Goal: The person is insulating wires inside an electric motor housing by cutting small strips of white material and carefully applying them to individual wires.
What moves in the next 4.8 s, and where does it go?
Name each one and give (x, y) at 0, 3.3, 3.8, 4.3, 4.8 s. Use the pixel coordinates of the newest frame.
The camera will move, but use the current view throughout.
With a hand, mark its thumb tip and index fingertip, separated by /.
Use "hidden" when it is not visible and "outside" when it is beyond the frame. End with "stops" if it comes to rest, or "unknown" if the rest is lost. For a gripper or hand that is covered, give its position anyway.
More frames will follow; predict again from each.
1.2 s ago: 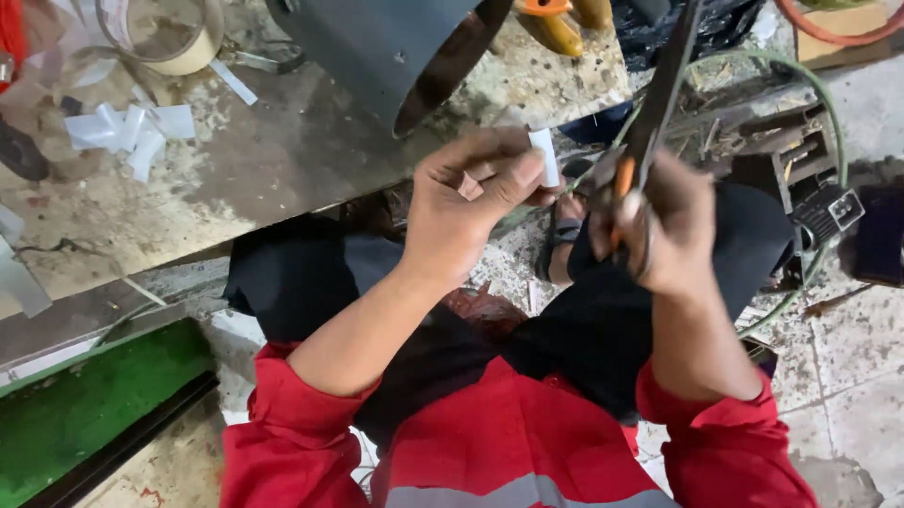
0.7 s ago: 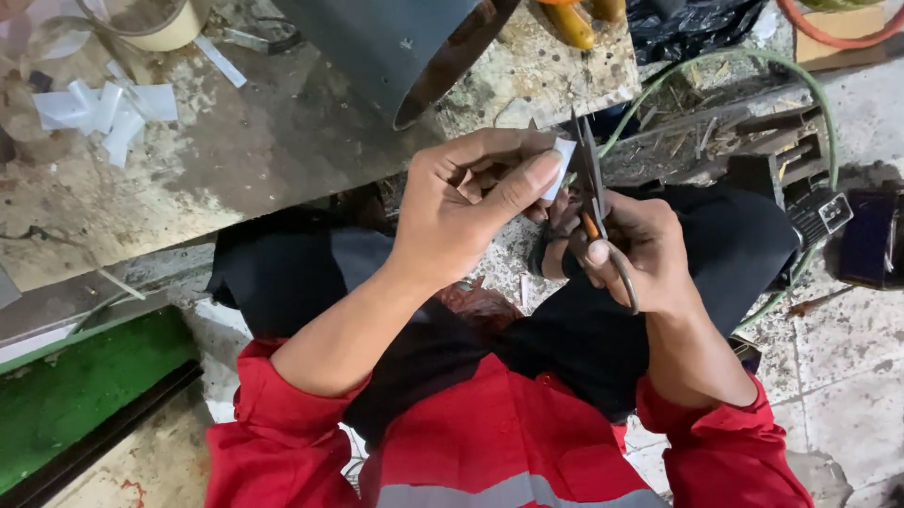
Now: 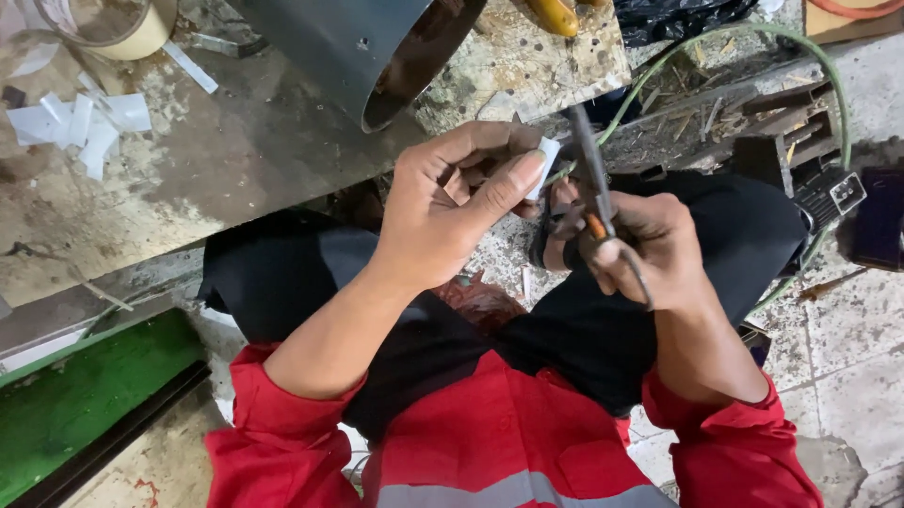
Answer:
small white insulation strip: (544, 165) (558, 253) (522, 257) (544, 154) (549, 128)
left hand: (532, 176)/(543, 143) (554, 269)/(548, 254) (510, 288)/(519, 256) (522, 157)/(515, 146) (530, 150)/(536, 113)

